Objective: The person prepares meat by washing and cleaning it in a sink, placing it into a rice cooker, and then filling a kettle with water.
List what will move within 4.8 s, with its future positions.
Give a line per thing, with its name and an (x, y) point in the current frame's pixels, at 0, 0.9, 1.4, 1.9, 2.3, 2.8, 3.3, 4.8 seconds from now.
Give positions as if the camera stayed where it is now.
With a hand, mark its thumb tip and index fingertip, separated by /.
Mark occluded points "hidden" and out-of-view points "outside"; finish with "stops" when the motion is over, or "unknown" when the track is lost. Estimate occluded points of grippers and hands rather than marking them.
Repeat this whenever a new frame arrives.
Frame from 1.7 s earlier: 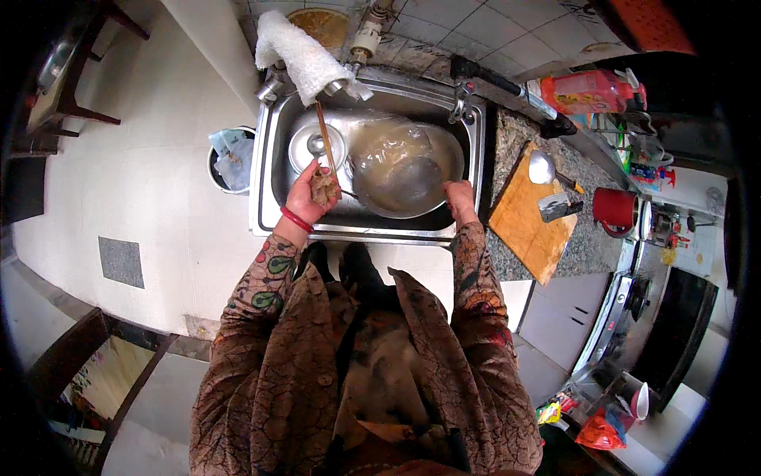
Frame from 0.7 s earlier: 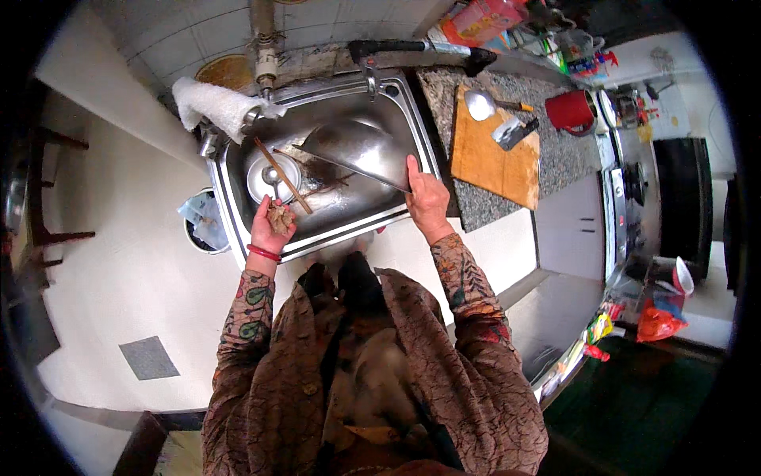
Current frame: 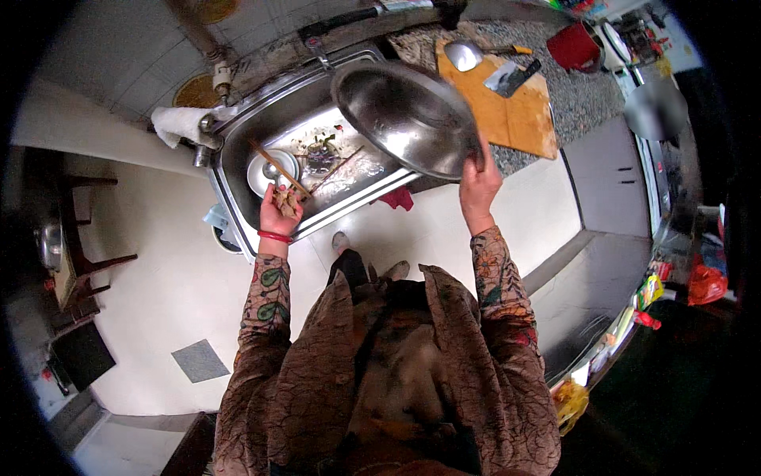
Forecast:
stainless steel basin: (404, 119) (526, 222) hidden hidden hidden hidden hidden hidden
handful of meat pieces: (285, 200) (302, 184) (324, 183) (425, 123) (549, 118) (598, 107) (608, 78) hidden
white cooker lid with blue knob: (616, 43) (616, 43) (616, 43) (616, 43) (616, 43) (616, 43) (616, 43) (635, 44)
left hand: (272, 184)/(282, 189) (289, 161)/(299, 169) (305, 160)/(317, 167) (403, 101)/(418, 110) (543, 95)/(549, 105) (594, 90)/(599, 99) (603, 65)/(608, 72) (613, 38)/(610, 29)
right hand: (472, 158)/(481, 140) (520, 255)/(520, 257) (486, 175)/(485, 177) (490, 186)/(487, 177) (573, 195)/(572, 196) (623, 115)/(620, 116) (623, 49)/(622, 46) (643, 42)/(638, 41)

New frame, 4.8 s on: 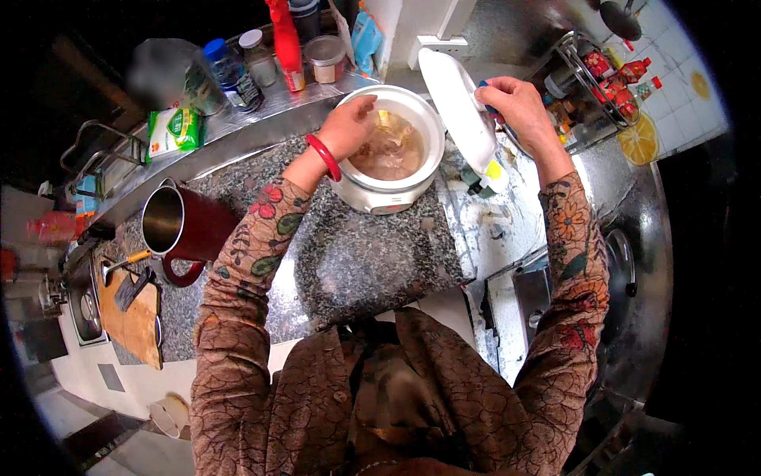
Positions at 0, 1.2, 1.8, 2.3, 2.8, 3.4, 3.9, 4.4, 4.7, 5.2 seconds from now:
white cooker lid with blue knob: (459, 109) (378, 138) (385, 137) stops
left hand: (371, 123)/(374, 99) (252, 294)/(256, 289) (251, 305)/(254, 300) (197, 317)/(199, 313) (166, 389)/(168, 388) (130, 433)/(131, 431) (103, 403)/(103, 401) (84, 325)/(84, 325) (85, 286)/(86, 288) (92, 268)/(94, 273)
right hand: (482, 92)/(484, 92) (393, 123)/(400, 104) (392, 124)/(402, 105) (355, 180)/(358, 174) (218, 312)/(219, 313) (152, 337)/(153, 338) (113, 340)/(115, 339) (74, 308)/(77, 306) (62, 288)/(66, 282) (66, 282)/(68, 278)

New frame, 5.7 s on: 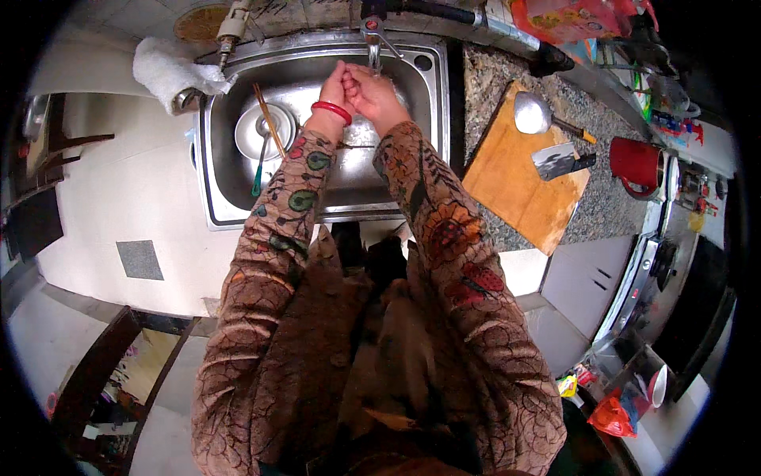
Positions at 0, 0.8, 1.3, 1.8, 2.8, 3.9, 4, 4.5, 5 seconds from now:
left hand: (342, 60)/(343, 73) (374, 98)/(375, 104) (340, 129)/(342, 131) (356, 126)/(360, 120) (547, 185)/(558, 177) (621, 373)/(621, 373) (623, 379)/(624, 379) (642, 397)/(637, 399) (639, 397)/(643, 394)
right hand: (352, 70)/(346, 68) (382, 62)/(385, 43) (387, 113)/(383, 97) (384, 165)/(385, 154) (571, 275)/(575, 265) (618, 396)/(615, 403) (619, 395)/(617, 399) (636, 400)/(641, 395) (634, 398)/(639, 394)

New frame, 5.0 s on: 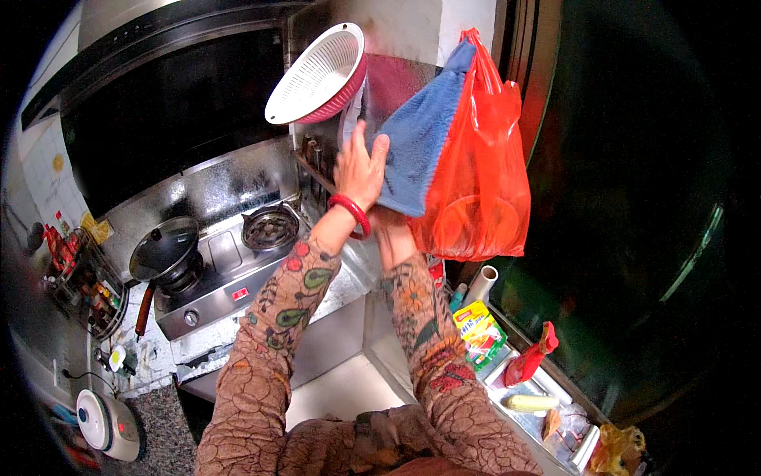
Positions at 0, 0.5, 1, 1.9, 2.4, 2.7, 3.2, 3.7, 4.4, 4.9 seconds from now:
blue hand towel: (419, 137) (420, 119) (428, 134) hidden hidden hidden hidden hidden hidden hidden
left hand: (379, 139)/(361, 123) (380, 151)/(402, 138) (422, 256)/(406, 218) unknown
right hand: (395, 160)/(371, 146) (385, 165)/(382, 152) (414, 151)/(398, 146) (279, 421)/(279, 421) outside outside outside unknown

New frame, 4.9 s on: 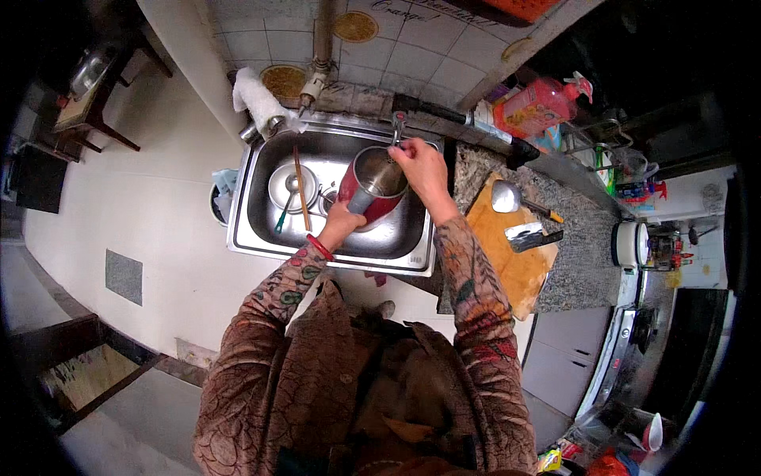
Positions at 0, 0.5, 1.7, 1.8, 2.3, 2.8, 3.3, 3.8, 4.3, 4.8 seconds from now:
left hand: (362, 220)/(359, 214) (378, 219)/(374, 212) (380, 232)/(379, 223) (380, 232)/(379, 223) (382, 234)/(379, 223) (382, 235)/(379, 226) stops
right hand: (395, 153)/(408, 154) (410, 138)/(418, 138) (416, 133)/(422, 133) (417, 132)/(422, 133) (421, 127)/(427, 126) stops

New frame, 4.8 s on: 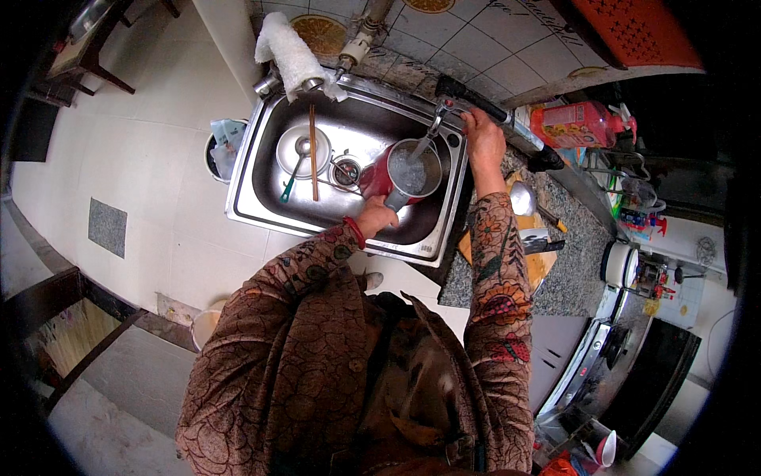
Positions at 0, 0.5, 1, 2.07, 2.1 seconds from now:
left hand: (393, 221)/(391, 204) (393, 221)/(392, 204) (394, 221)/(393, 207) (362, 223)/(366, 208) (360, 225)/(363, 211)
right hand: (466, 115)/(471, 113) (466, 120)/(474, 110) (463, 136)/(472, 118) (422, 173)/(425, 158) (422, 177)/(425, 160)

